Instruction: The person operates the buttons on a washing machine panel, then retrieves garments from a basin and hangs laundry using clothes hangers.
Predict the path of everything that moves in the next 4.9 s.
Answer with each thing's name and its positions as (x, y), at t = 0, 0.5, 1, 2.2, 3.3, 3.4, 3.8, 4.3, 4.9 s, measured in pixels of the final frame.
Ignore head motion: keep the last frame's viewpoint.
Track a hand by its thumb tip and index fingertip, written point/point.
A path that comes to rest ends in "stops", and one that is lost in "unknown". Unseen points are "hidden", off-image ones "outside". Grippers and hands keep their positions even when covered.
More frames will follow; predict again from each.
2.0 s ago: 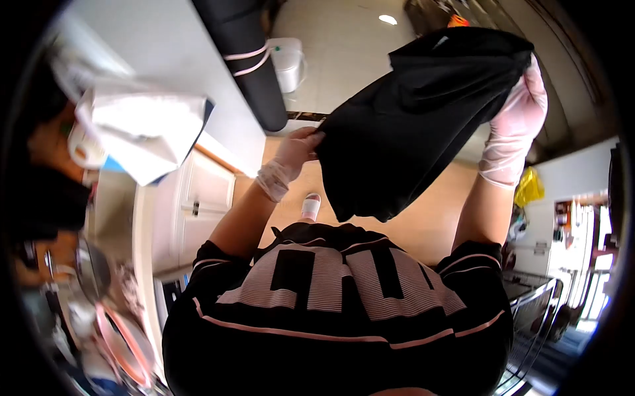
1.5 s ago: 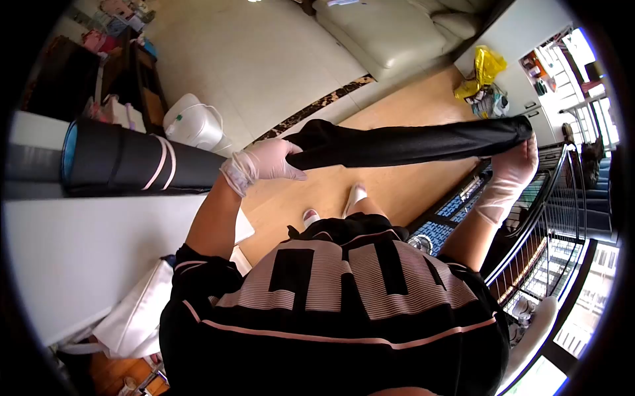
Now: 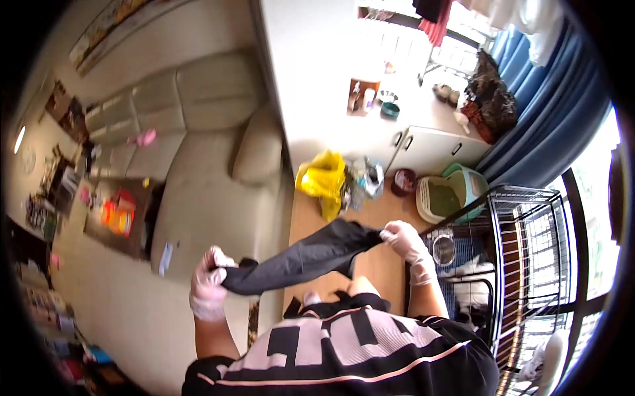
black garment: (308, 257) (295, 138) (330, 106) (336, 95) (340, 91) (335, 99) (320, 116) (322, 343) outside
pale blue wire hangers: hidden hidden hidden (368, 14) (373, 5) (374, 8) (388, 53) (273, 227) outside
left hand: (224, 275)/(217, 265) (255, 126)/(246, 134) (286, 83)/(276, 92) (303, 78)/(296, 81) (309, 78)/(301, 80) (300, 86)/(292, 89) (280, 109)/(273, 112) (301, 357)/(288, 357) outside
right hand: (383, 235)/(386, 233) (377, 53)/(374, 52) (369, 14)/(368, 16) (377, 12)/(377, 14) (393, 8)/(384, 9) (397, 11)/(390, 12) (396, 34)/(393, 38) (283, 193)/(277, 201) outside

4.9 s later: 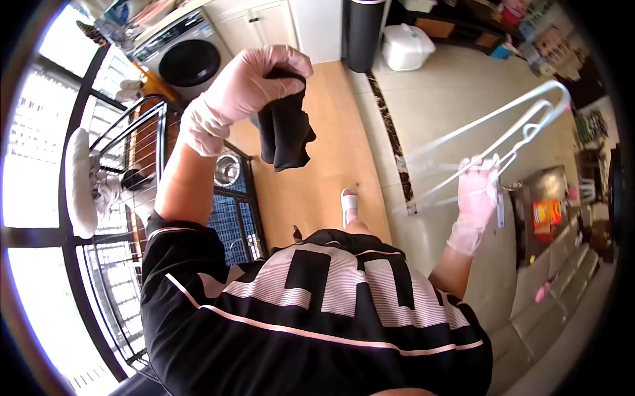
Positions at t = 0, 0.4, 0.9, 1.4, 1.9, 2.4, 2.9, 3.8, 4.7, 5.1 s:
black garment: (285, 124) (261, 58) (225, 17) outside outside outside outside outside stops
pale blue wire hangers: (486, 147) (414, 31) outside outside outside outside outside outside outside outside
left hand: (297, 88)/(307, 76) (232, 10)/outside (204, 3)/outside outside outside outside outside outside stops
right hand: (493, 173)/(492, 160) (426, 34)/(424, 26) outside outside outside outside outside outside outside outside

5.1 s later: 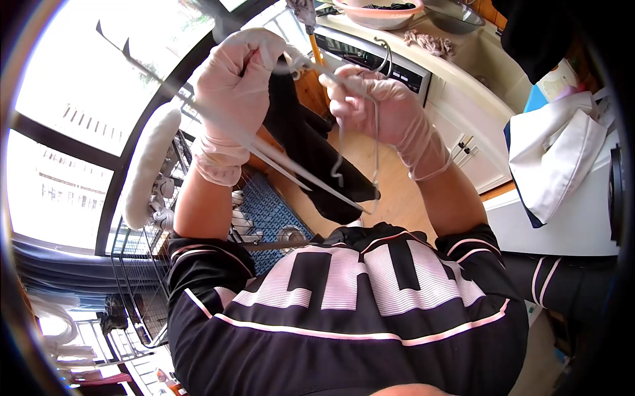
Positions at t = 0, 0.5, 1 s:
black garment: (313, 153) (319, 130) (315, 139)
pale blue wire hangers: (298, 104) (377, 83) (381, 81)
left hand: (269, 48)/(272, 39) (288, 36)/(286, 28) (280, 38)/(281, 27)
right hand: (366, 79)/(340, 70) (452, 59)/(430, 42) (444, 78)/(433, 66)

